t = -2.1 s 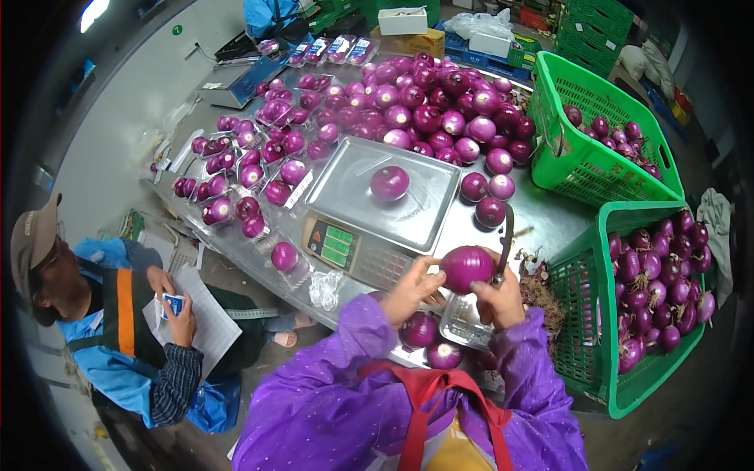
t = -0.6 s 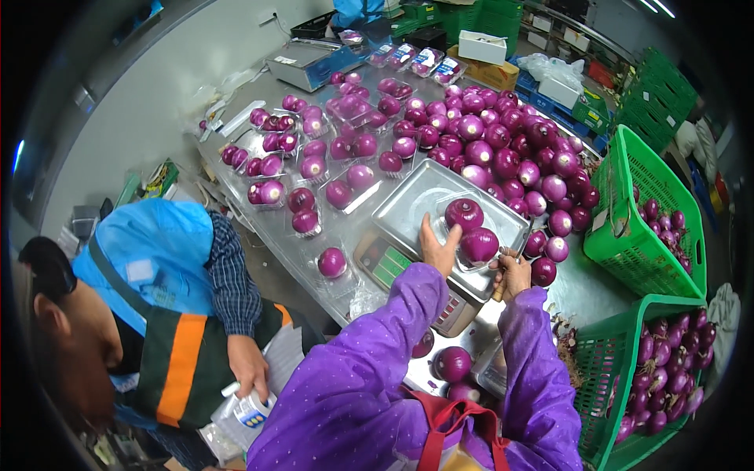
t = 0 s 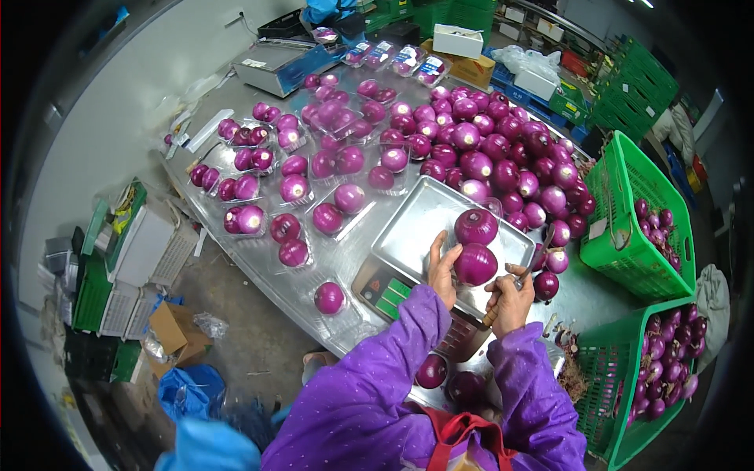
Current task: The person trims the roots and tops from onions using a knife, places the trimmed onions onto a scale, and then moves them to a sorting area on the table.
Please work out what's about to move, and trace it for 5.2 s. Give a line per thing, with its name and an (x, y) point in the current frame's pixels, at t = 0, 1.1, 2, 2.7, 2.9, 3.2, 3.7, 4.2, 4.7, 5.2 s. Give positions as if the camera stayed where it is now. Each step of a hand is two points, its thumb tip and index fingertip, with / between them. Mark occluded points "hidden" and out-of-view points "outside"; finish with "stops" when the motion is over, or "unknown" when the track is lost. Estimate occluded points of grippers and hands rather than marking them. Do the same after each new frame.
curved knife: (530, 264) (540, 332) (545, 394) (531, 399) (537, 403) (529, 436) outside outside (521, 464) (576, 404)
red onion: (475, 264) (303, 143) hidden hidden hidden hidden hidden hidden hidden hidden
red onion: (476, 227) (289, 130) hidden hidden hidden hidden hidden hidden hidden hidden
clear plastic tray: (474, 250) (297, 140) hidden hidden hidden hidden hidden hidden hidden hidden
red onion: hidden hidden (619, 417) (619, 417) (619, 417) (619, 417) (619, 417) (620, 418) (656, 401) (578, 395)
clear plastic tray: hidden hidden (523, 369) (522, 369) (506, 307) (495, 267) (494, 268) stops
left hand: (455, 243)/(442, 231) (292, 133)/(274, 145) (488, 411)/(501, 403) (501, 402)/(506, 400) (504, 336)/(505, 335) (508, 270)/(513, 254) (622, 414)/(635, 396) (611, 424)/(630, 398) (657, 395)/(661, 369) (569, 404)/(573, 367)
right hand: (500, 278)/(506, 266) (551, 317)/(551, 313) (542, 400)/(542, 394) (530, 405)/(530, 397) (535, 408)/(533, 400) (519, 422)/(514, 419) outside outside outside/(513, 469) (571, 423)/(581, 416)

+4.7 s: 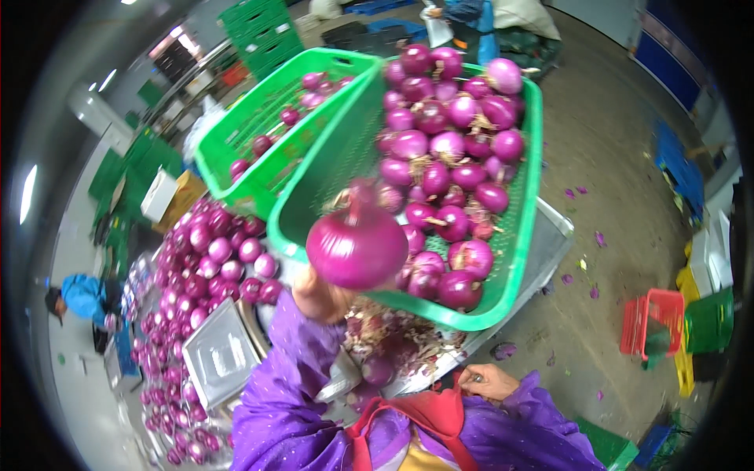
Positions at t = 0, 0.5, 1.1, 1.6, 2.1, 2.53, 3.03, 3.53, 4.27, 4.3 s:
curved knife: (462, 376) (339, 345) (347, 344) (374, 338) (368, 340) (361, 352) (383, 347) (388, 341) (382, 330) (386, 332)
red onion: (357, 246) (314, 348) (329, 354) (333, 360) (337, 369) (333, 356) (349, 359) (315, 368) (342, 383) (340, 383)
left hand: (312, 270)/(343, 206) (305, 370)/(304, 328) (288, 350)/(330, 333) (295, 347)/(349, 350) (334, 390)/(319, 343) (345, 363)/(322, 336) (366, 369)/(333, 337) (326, 378)/(292, 347) (316, 377)/(338, 354) (315, 379)/(337, 355)
right hand: (463, 386)/(463, 385) (368, 353)/(361, 341) (376, 351)/(368, 338) (386, 366)/(383, 344) (369, 348)/(357, 353) (384, 361)/(383, 351) (393, 352)/(394, 341) (402, 356)/(399, 346) (403, 346)/(398, 335) (408, 347)/(404, 335)

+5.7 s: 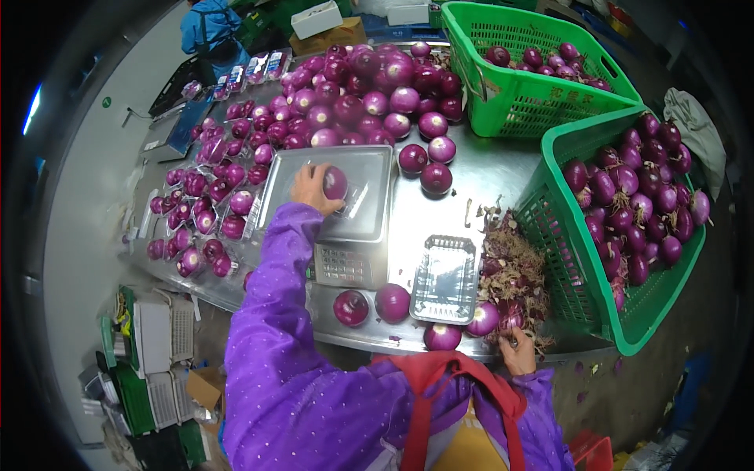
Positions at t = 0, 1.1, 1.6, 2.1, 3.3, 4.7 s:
curved knife: (508, 330) (517, 325) (463, 204) (376, 188) (383, 166) hidden
red onion: (392, 303) (366, 283) (349, 208) (342, 221) (345, 184) (354, 185)
left hand: (338, 204)/(323, 164) (383, 298)/(366, 255) (322, 190)/(365, 190) (324, 202)/(375, 216) (337, 196)/(321, 160) (336, 187)/(323, 155)
right hand: (501, 339)/(501, 335) (506, 332)/(505, 330) (429, 244)/(436, 217) (355, 235)/(364, 190) (351, 176)/(379, 172) (352, 173)/(382, 173)

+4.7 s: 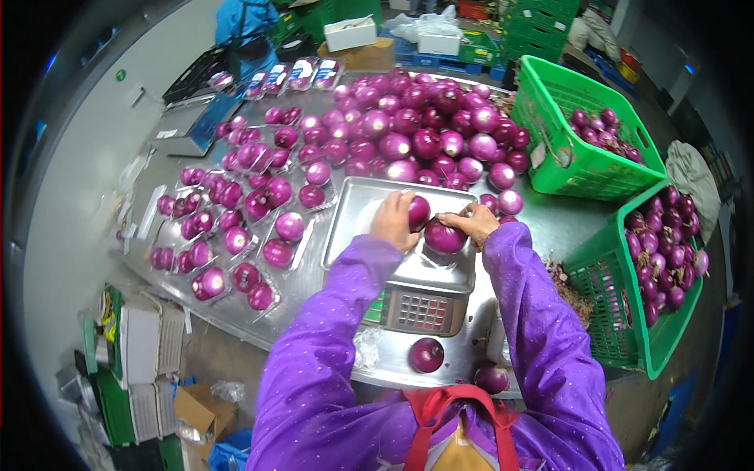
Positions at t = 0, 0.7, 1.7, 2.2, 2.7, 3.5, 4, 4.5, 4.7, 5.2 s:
curved knife: hidden (470, 216) (256, 175) (339, 173) (385, 189) (489, 275) (565, 350) (547, 386) (541, 382) (555, 355)
red onion: (413, 212) (412, 206) (218, 185) (205, 149) (225, 147) hidden hidden hidden hidden hidden
red onion: (445, 233) (443, 233) (241, 197) (220, 156) (239, 158) hidden hidden hidden hidden hidden
clear plastic tray: (434, 240) (430, 234) (218, 194) (209, 152) (228, 152) hidden hidden hidden hidden hidden
left hand: (417, 230)/(412, 195) (423, 216)/(397, 197) (202, 193)/(215, 185) (195, 149)/(199, 149) (219, 147)/(212, 146) (104, 234)/(93, 212) outside (508, 410)/(527, 392) (499, 366)/(506, 352) (503, 367)/(499, 360)
right hand: (442, 220)/(461, 221) (457, 227)/(464, 234) (244, 198)/(260, 184) (318, 193)/(336, 189) (360, 206)/(379, 207) (453, 283)/(454, 280) (547, 351)/(547, 345) (532, 384)/(529, 380) (523, 387)/(520, 383) (543, 363)/(540, 358)

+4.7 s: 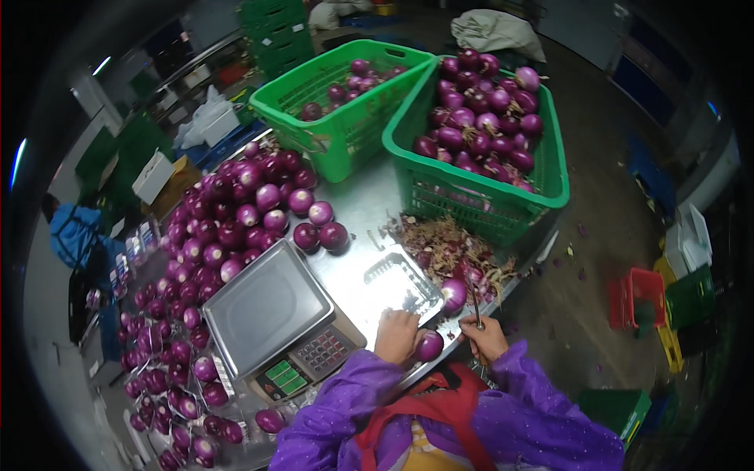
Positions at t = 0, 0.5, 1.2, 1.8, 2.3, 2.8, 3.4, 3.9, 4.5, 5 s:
curved knife: (476, 306) (464, 278) (462, 293) (479, 279) (486, 280) (435, 243) (454, 248) (455, 232) (445, 263) (474, 265)
red onion: hidden hidden (532, 176) (524, 196) (524, 124) (442, 239) (444, 243) (442, 236) (445, 274) (447, 289)
clear plastic tray: (403, 288) (398, 291) hidden hidden hidden (280, 304) stops
left hand: (422, 332)/(415, 319) (423, 331)/(411, 331) (400, 163)/(394, 144) (527, 214)/(510, 192) (512, 152)/(492, 129) (421, 250)/(414, 237) (427, 254)/(419, 244) (444, 269)/(395, 232) (426, 275)/(426, 260) (409, 286)/(433, 271)
right hand: (463, 325)/(460, 324) (459, 294)/(455, 292) (464, 298)/(459, 294) (483, 287)/(476, 274) (487, 285)/(482, 282) (463, 249)/(456, 236) (469, 264)/(466, 255) (456, 238)/(433, 250) (467, 262)/(455, 249) (479, 272)/(473, 267)

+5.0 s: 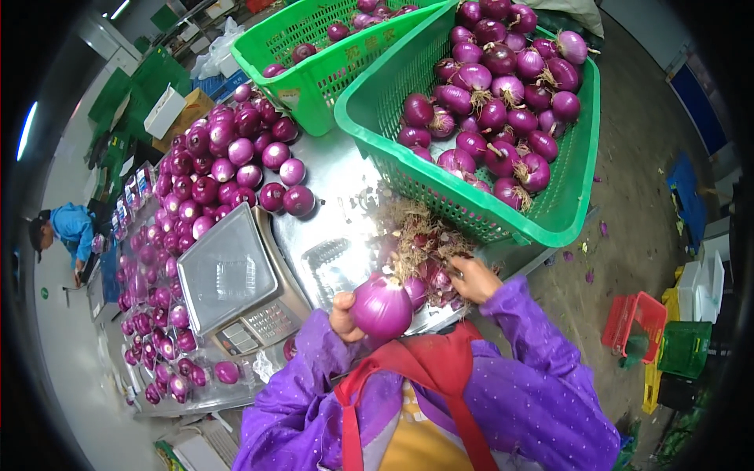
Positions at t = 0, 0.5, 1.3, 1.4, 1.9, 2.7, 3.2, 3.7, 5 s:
curved knife: (445, 265) (418, 253) (410, 259) (410, 259) (434, 254) (450, 264) (428, 288) (447, 282) (425, 256)
red onion: (381, 307) (389, 276) (380, 266) (379, 267) (370, 272) (213, 272) stops
red onion: (417, 111) (417, 111) (417, 111) (417, 111) (417, 111) (417, 111) (417, 111) (412, 112) (363, 266)
left hand: (343, 290)/(383, 271) (404, 296)/(379, 250) (406, 286)/(359, 246) (406, 287)/(356, 246) (396, 291)/(344, 252) (231, 274)/(201, 266) (292, 164)/(280, 132) (417, 118)/(425, 113) (384, 281)/(341, 231)
right hand: (448, 276)/(443, 266) (404, 261)/(404, 249) (421, 277)/(422, 262) (419, 277)/(420, 263) (413, 273)/(413, 257) (446, 267)/(444, 258) (424, 296)/(424, 288) (445, 283)/(445, 281) (422, 268)/(423, 260)

